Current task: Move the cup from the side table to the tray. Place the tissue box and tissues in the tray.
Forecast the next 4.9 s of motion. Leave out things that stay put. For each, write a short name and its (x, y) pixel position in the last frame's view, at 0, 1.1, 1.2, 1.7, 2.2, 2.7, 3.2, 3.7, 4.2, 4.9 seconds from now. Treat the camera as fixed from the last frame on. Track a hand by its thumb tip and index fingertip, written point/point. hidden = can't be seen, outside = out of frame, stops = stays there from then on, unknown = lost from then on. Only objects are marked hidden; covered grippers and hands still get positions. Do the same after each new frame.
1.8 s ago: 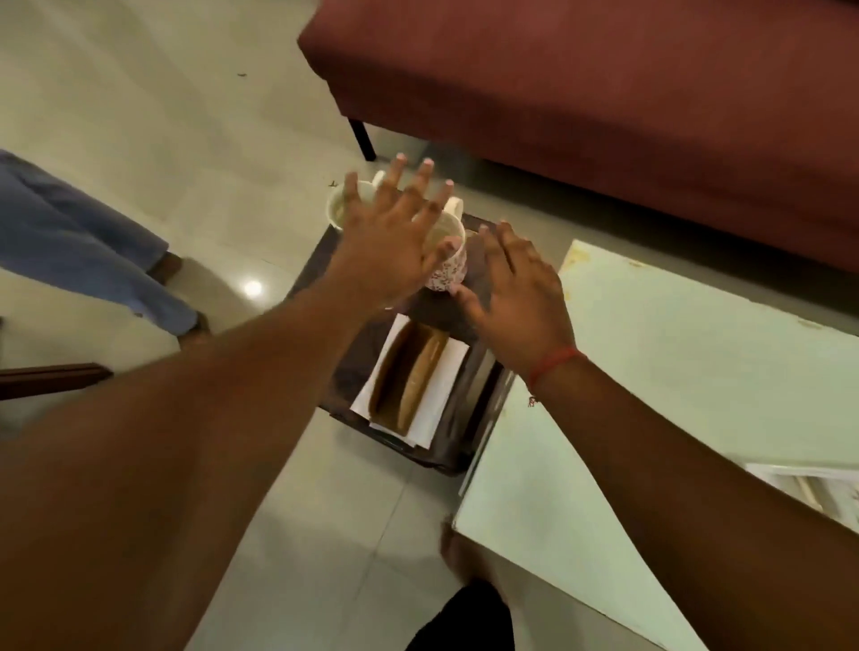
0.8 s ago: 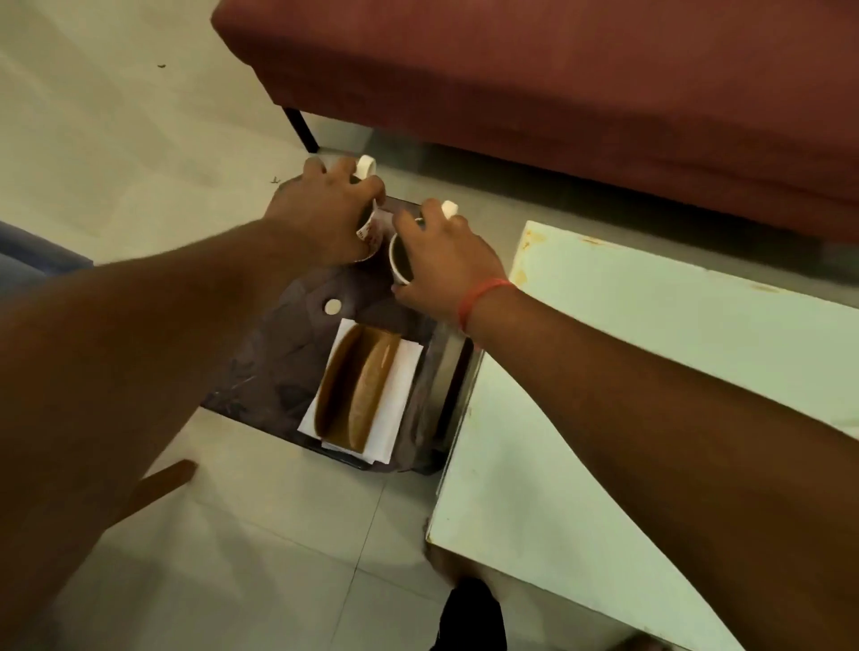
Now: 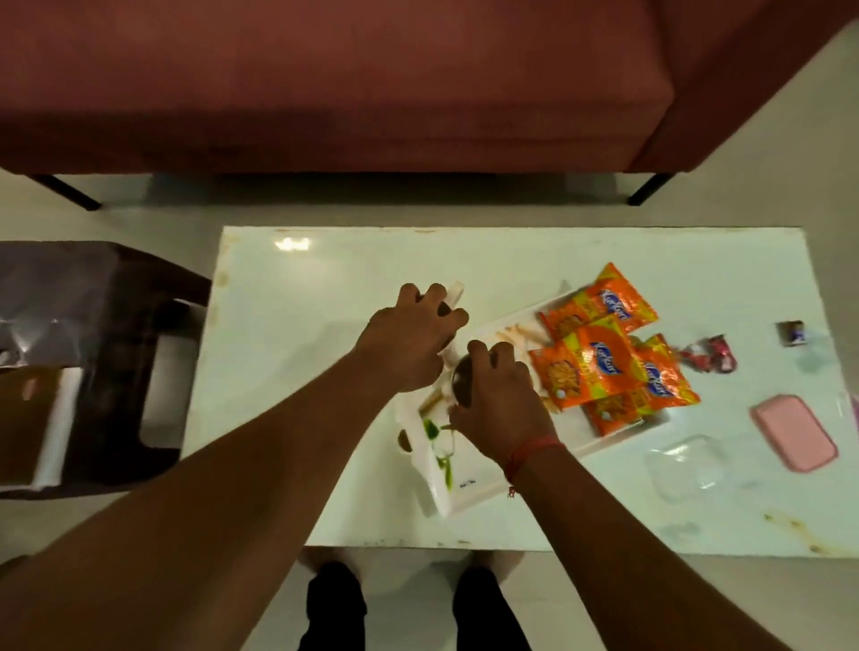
white floral mug: (435, 322) (515, 347) (515, 348) (514, 347) (506, 356) stops
white floral mug: (474, 380) (526, 421) stops
wooden tissue holder: (24, 423) (24, 423) (24, 423) (24, 423) (24, 423) (24, 423) (13, 424) (27, 407) (301, 409) (442, 413)
left hand: (436, 357)/(457, 318) (499, 382)/(537, 352) (500, 383)/(537, 351) (499, 384)/(535, 352) (513, 382)/(532, 330) (290, 356)/(285, 310) outside outside (228, 388)/(272, 379) (407, 395)/(446, 399)
right hand: (451, 411)/(470, 356) (497, 446)/(529, 384) (497, 443)/(531, 383) (502, 441)/(533, 380) (512, 435)/(550, 385) (293, 411)/(336, 350) outside/(3, 371) outside (262, 425)/(252, 396) (430, 433)/(433, 403)

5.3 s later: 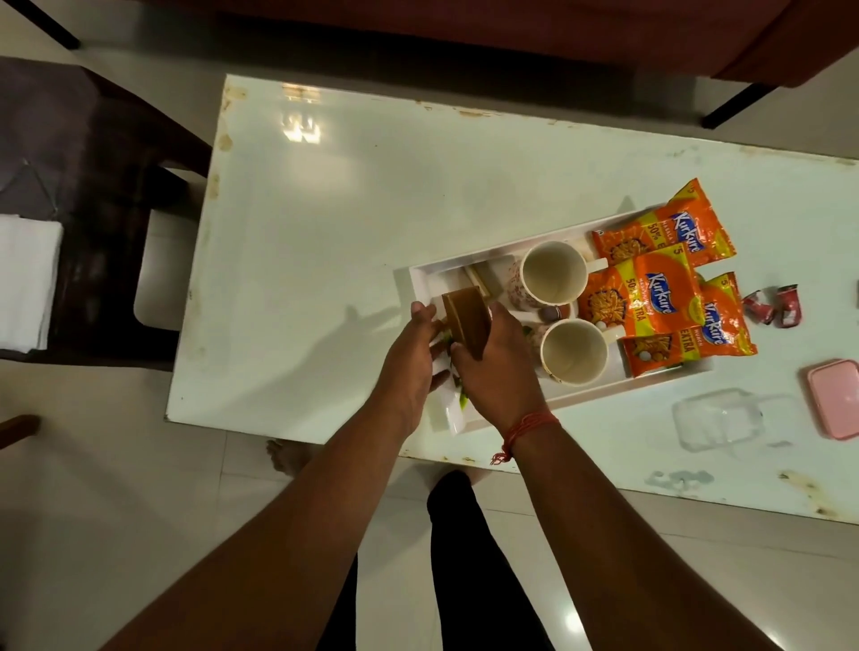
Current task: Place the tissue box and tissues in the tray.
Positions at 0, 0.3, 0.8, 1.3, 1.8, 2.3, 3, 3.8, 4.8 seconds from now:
stack of white tissues: (26, 283) (26, 283) (26, 283) (36, 284) (97, 368) (297, 337) (414, 316) (461, 334) (467, 344)
left hand: (422, 304)/(454, 311) (318, 305)/(343, 303) outside (0, 310)/outside (59, 367)/(95, 363) (263, 328)/(288, 318) (414, 298)/(432, 298) (458, 281)/(460, 244) (443, 327)/(417, 297)
right hand: (455, 345)/(485, 302) (372, 350)/(403, 303) (46, 311)/(90, 275) (29, 284)/(76, 276) (80, 368)/(90, 360) (311, 344)/(318, 325) (425, 364)/(411, 340) (470, 363)/(465, 365) (521, 397)/(520, 394)

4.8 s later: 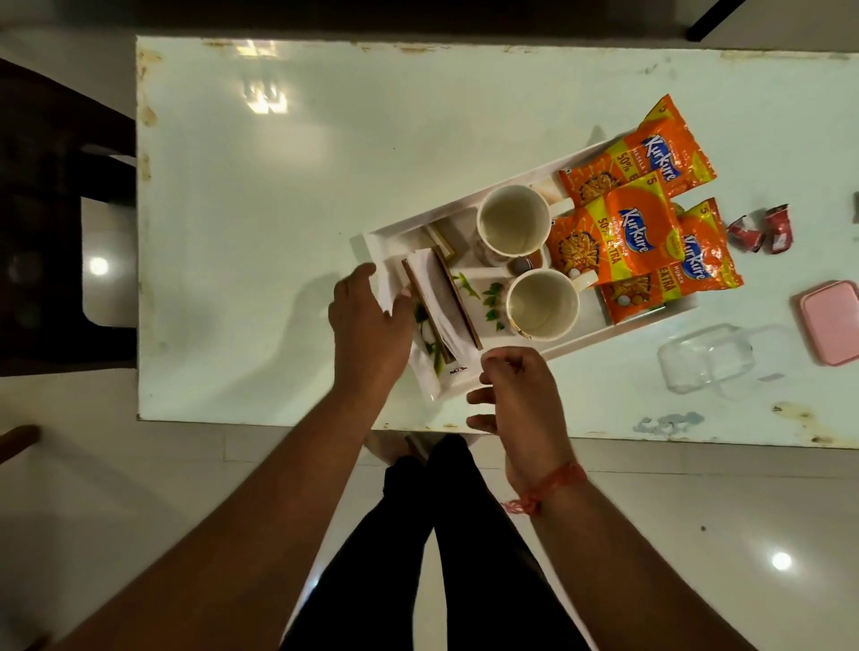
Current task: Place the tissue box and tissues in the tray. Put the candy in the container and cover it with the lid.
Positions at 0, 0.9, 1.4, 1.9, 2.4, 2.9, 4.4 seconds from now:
white serving tray: (523, 268) (523, 268) (518, 266) (520, 243) (521, 229) stops
left hand: (401, 293)/(371, 263) (393, 296)/(367, 297) (357, 283)/(388, 295) (351, 209)/(394, 237) (362, 164)/(387, 201) (364, 161)/(380, 197) (739, 239)/(715, 167)
right hand: (487, 358)/(486, 356) (674, 200)/(720, 165) (749, 97)/(692, 171) (780, 112)/(715, 179) (778, 120)/(697, 181) (765, 125)/(691, 186) (741, 248)/(773, 190)

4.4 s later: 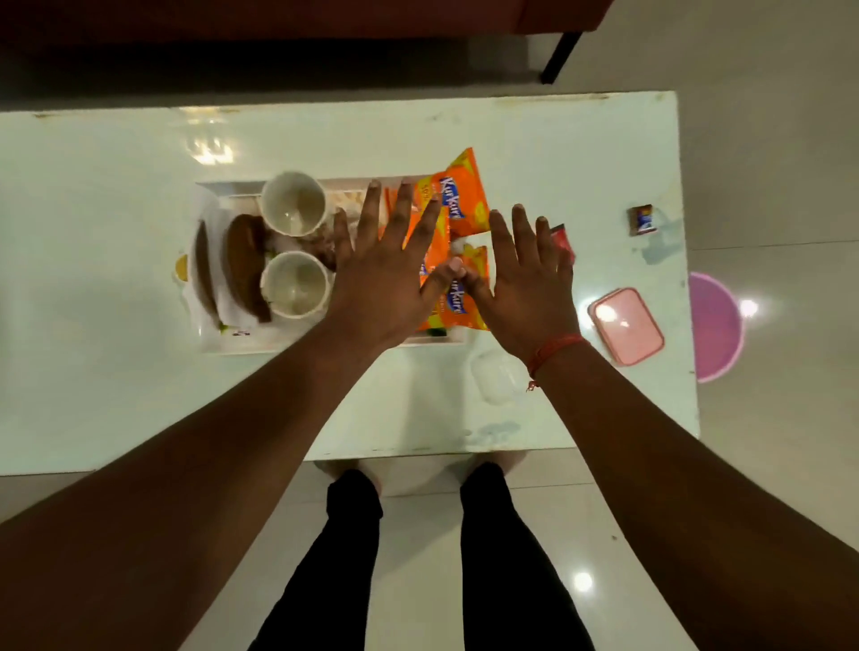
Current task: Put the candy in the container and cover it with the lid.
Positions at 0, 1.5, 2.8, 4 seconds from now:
red wrapped candy: (562, 242) (573, 356) hidden hidden
small brown and blue candy: (642, 219) (642, 219) (562, 354) hidden
clear plastic container: (499, 375) hidden hidden (541, 369)
pink container lid: (627, 326) (627, 326) (627, 326) (536, 359)
left hand: (451, 260)/(430, 199) (540, 386)/(535, 352) (579, 348)/(555, 288) (534, 325)/(550, 304)
right hand: (463, 267)/(499, 215) (568, 367)/(568, 338) (563, 360)/(564, 323) (583, 368)/(564, 359)

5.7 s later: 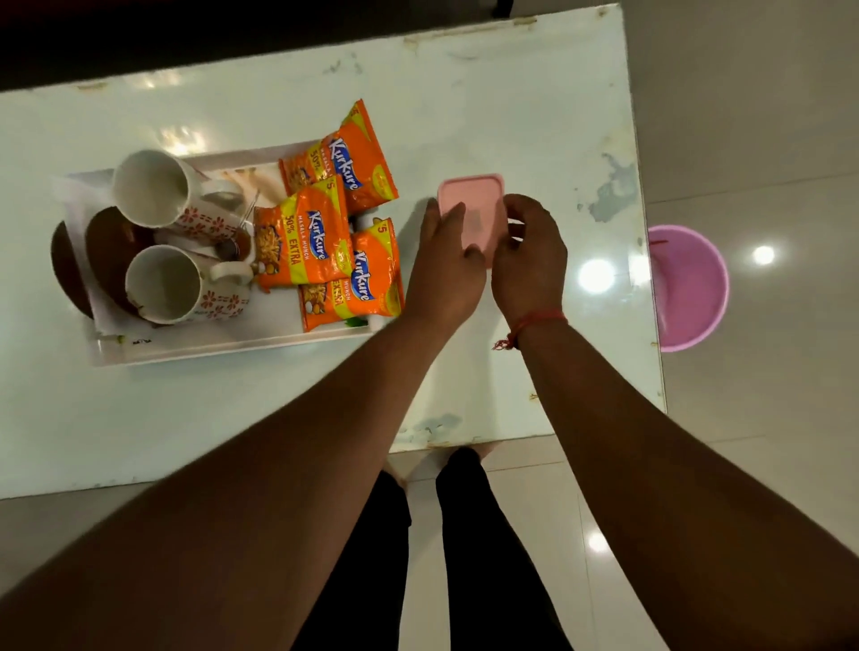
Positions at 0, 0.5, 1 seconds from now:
left hand: (468, 243)/(457, 202) (452, 228)/(444, 176) (175, 244)/(167, 182)
right hand: (509, 239)/(502, 204) (506, 225)/(525, 185) (271, 232)/(300, 180)

